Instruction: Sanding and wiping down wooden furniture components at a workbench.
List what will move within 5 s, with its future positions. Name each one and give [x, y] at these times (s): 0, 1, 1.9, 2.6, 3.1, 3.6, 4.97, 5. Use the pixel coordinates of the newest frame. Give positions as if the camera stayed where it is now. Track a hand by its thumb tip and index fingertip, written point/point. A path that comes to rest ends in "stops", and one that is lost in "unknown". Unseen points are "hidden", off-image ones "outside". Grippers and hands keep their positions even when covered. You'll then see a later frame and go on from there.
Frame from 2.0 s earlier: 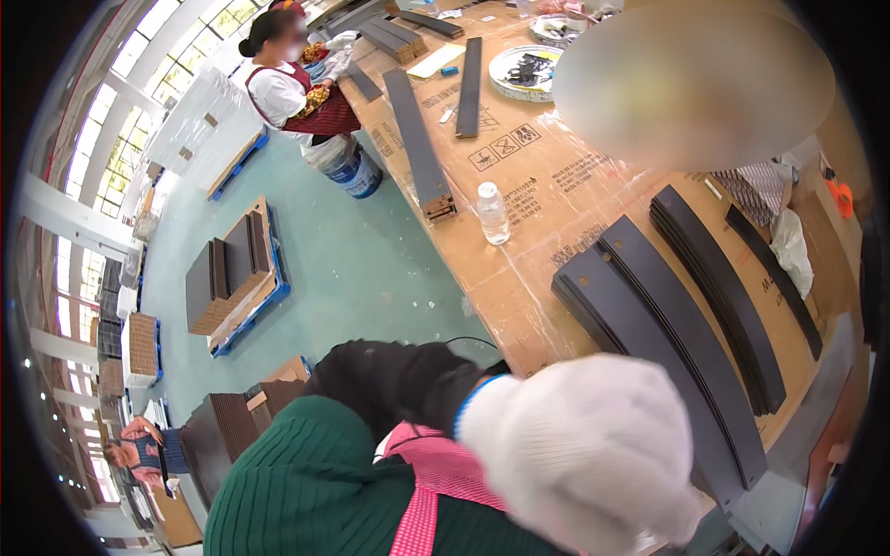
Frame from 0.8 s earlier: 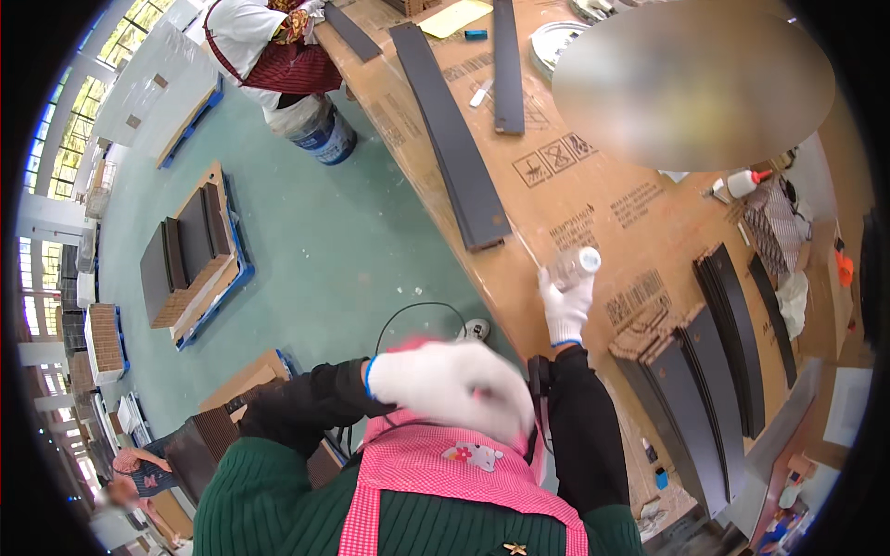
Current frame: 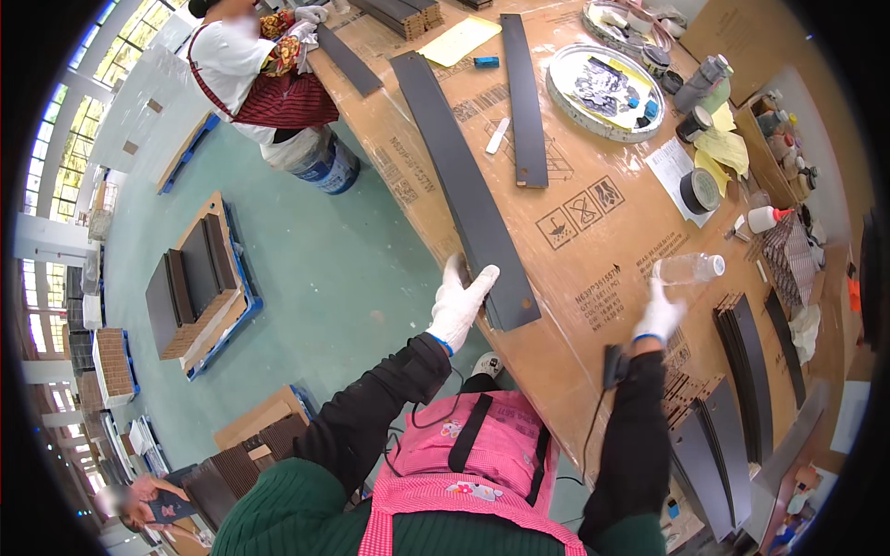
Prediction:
small stack of dark boards: [464, 188] [569, 408] [612, 472] [592, 444] [596, 439] [599, 417] stops
crumpled white rag: [655, 553] [655, 553] [654, 551] [663, 555] [633, 555] [666, 546] stops
long dark wooden board: hidden hidden hidden hidden hidden [612, 478] [590, 514] [589, 515]
left hand: [492, 268]/[458, 259] [600, 495]/[607, 477] [615, 501]/[653, 486] [600, 467]/[644, 452] [604, 468]/[643, 459] [609, 519]/[641, 500] [569, 487]/[542, 474] [566, 486]/[540, 473]
right hand: [646, 269]/[659, 270] [612, 497]/[616, 466] [673, 551]/[675, 547] outside/[665, 553] [648, 551]/[640, 548] outside/[664, 546] outside/[629, 549] outside/[629, 546]

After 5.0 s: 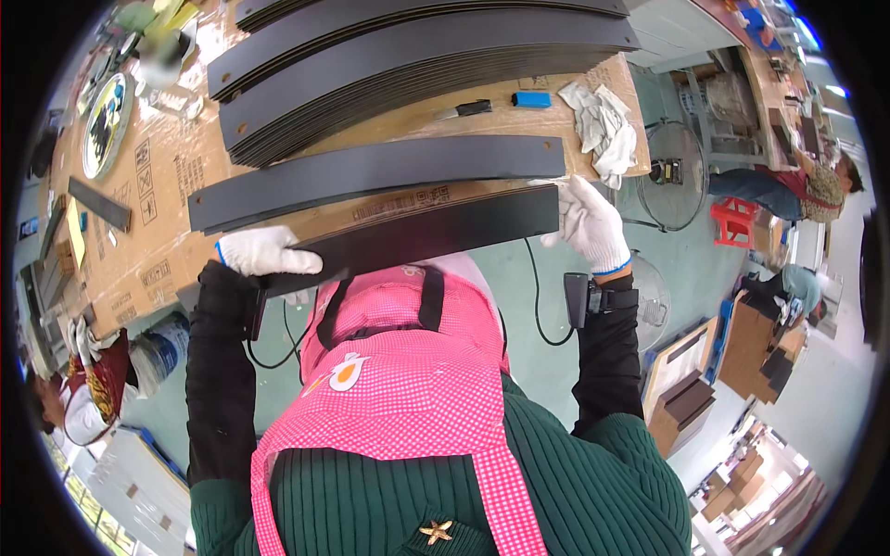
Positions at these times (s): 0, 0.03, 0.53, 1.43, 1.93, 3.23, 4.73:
long dark wooden board: [403, 238] [403, 238] [392, 242] [394, 76] outside outside outside
long dark wooden board: hidden hidden hidden hidden hidden [440, 168] [403, 172]
blue sanding block: [531, 99] [531, 99] [531, 99] [531, 99] [531, 99] [517, 60] [227, 133]
left hand: [321, 263]/[308, 286] [321, 266]/[308, 288] [321, 293]/[294, 228] [447, 80]/[441, 48] [373, 163]/[364, 152] [357, 166]/[382, 148] [354, 161]/[377, 151]
right hand: [579, 178]/[550, 183] [578, 177]/[544, 182] [595, 172]/[565, 159] [495, 131]/[472, 24] outside [544, 78]/[516, 57] [268, 144]/[239, 131]

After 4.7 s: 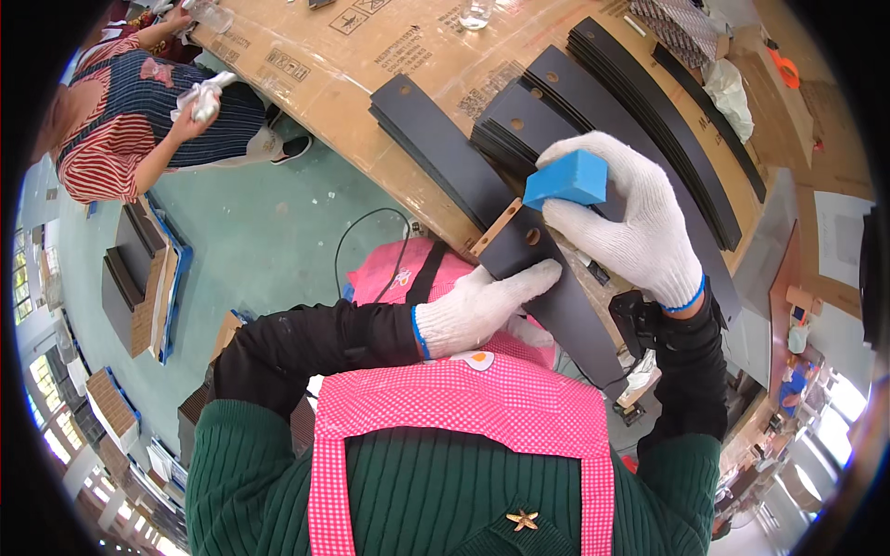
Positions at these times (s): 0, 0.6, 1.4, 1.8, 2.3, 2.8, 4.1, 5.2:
long dark wooden board: [559, 299] [559, 302] [558, 296] [637, 239] [702, 94] [691, 126] [697, 80] [657, 201]
blue sanding block: [566, 181] [574, 159] [650, 160] [762, 526] [767, 411] [759, 395] [769, 367] [732, 398]
left hand: [554, 265]/[554, 259] [556, 266]/[561, 257] [546, 257]/[556, 254] [533, 120]/[576, 140] outside [636, 18]/[637, 28] outside [697, 242]/[692, 236]
right hand: [557, 211]/[553, 168] [561, 190]/[559, 159] [638, 175]/[646, 158] [736, 538]/[734, 508] [731, 436]/[725, 389] [730, 415]/[727, 380] [743, 397]/[740, 363] [718, 420]/[706, 402]

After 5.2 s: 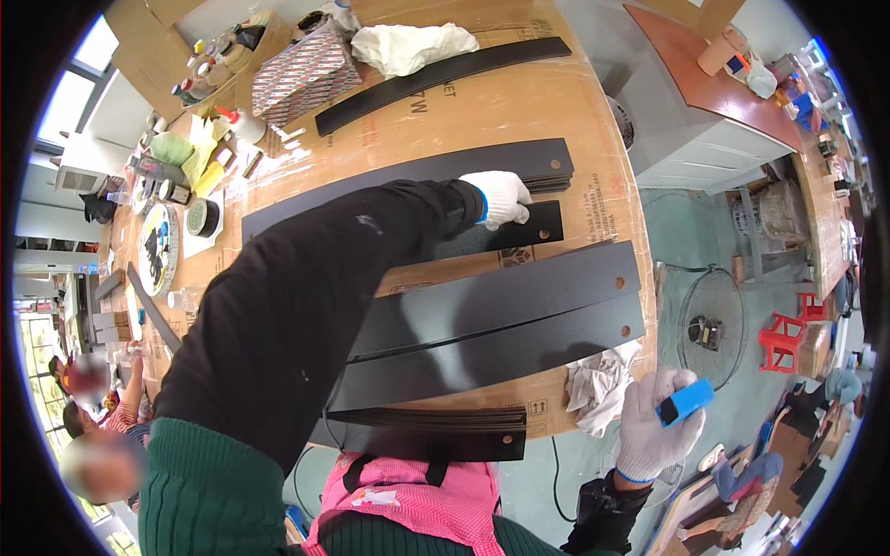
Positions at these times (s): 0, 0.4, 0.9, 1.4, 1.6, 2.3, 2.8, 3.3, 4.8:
small stack of dark boards: [410, 432] [410, 432] [410, 432] [410, 432] [410, 432] [340, 390] [352, 385] [345, 390] [287, 408]
long dark wooden board: [452, 242] [459, 235] [420, 227] [399, 233] [399, 233] [399, 233] hidden hidden hidden
blue sanding block: [684, 402] [677, 414] [665, 395] [631, 398] [594, 429] [365, 480] [222, 387] [236, 388] [242, 423]
left hand: [525, 219]/[525, 211] [520, 229]/[518, 225] [401, 274]/[409, 256] [235, 244]/[256, 220] [241, 486]/[267, 475] [315, 427]/[285, 404] [332, 420]/[295, 383] [332, 422]/[295, 384] [315, 459]/[298, 430]
right hand: [707, 411]/[680, 393] [695, 420]/[671, 403] [685, 401]/[660, 383] [653, 409]/[626, 379] [612, 441]/[588, 404] [360, 488]/[364, 467] [227, 397]/[219, 378] [241, 394]/[230, 381] [232, 435]/[243, 401]

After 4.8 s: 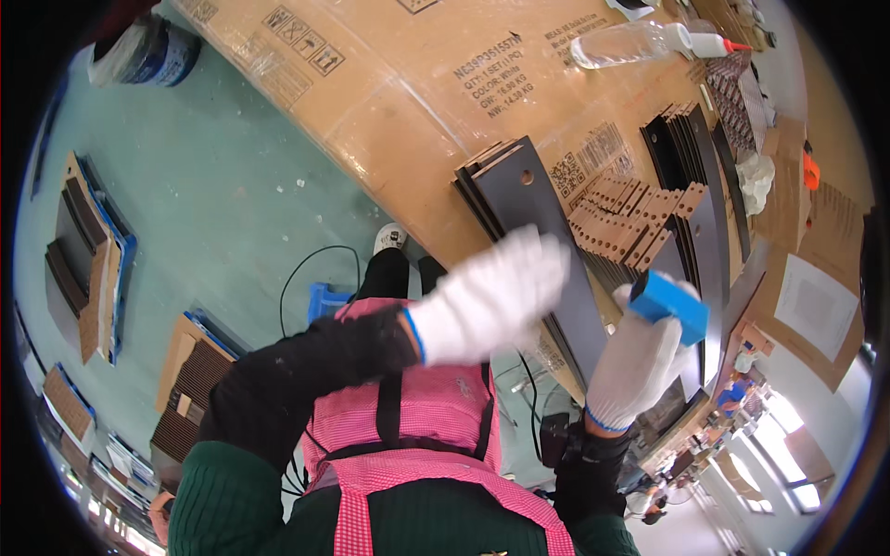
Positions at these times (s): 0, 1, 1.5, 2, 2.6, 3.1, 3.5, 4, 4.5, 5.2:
small stack of dark boards: [549, 250] [560, 330] [552, 324] [544, 313] [538, 309] stops
long dark wooden board: hidden hidden hidden hidden hidden [584, 335] [584, 330] [574, 317] [579, 315] [580, 334]
blue sanding block: [669, 306] [578, 442] [596, 448] [615, 402] [574, 430] [593, 426] [612, 415] [635, 413] [649, 416] [664, 433]
left hand: [524, 339]/[543, 291] [549, 355]/[603, 341] [528, 325]/[584, 312] [518, 316]/[580, 306] [515, 311]/[579, 305] [587, 315]/[588, 301] [588, 321]/[583, 309] [601, 326]/[582, 306] [604, 330]/[582, 308] [563, 334]/[584, 326]
right hand: [676, 322]/[678, 280] [576, 453]/[585, 422] [595, 455]/[598, 444] [614, 405]/[617, 397] [574, 431]/[576, 423] [596, 428]/[595, 421] [612, 418]/[616, 408] [637, 419]/[638, 402] [650, 425]/[652, 408] [663, 442]/[665, 429]

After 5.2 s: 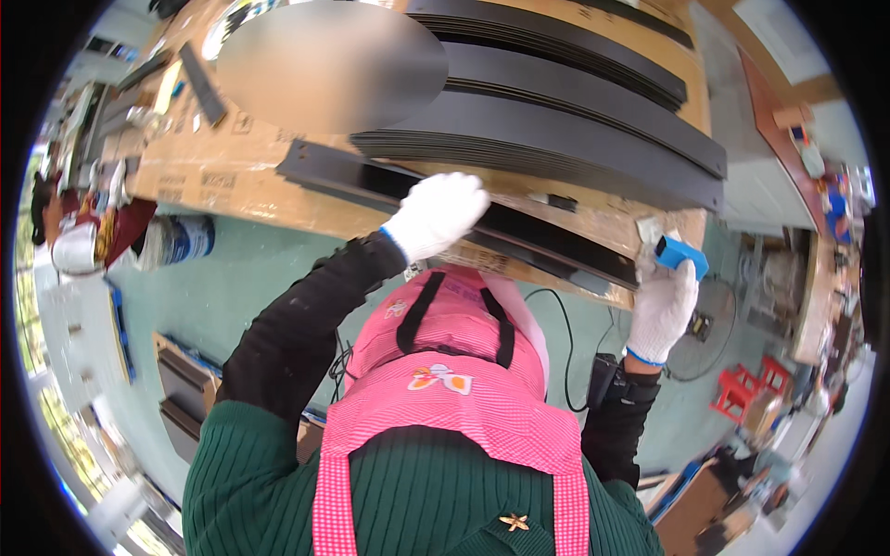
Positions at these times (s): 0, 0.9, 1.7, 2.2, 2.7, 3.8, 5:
long dark wooden board: [480, 217] outside [562, 38] outside outside [566, 81] [538, 79]
blue sanding block: [681, 256] [735, 288] [561, 241] [642, 244] [677, 289] [669, 275] [630, 255]
left hand: [465, 228]/[471, 206] outside [519, 11]/outside unknown
right hand: [690, 268]/[681, 250] [744, 315]/[742, 291] [568, 264]/[527, 223] [658, 265]/[610, 225] [692, 301]/[664, 273] [686, 289]/[667, 266] [644, 266]/[634, 246]

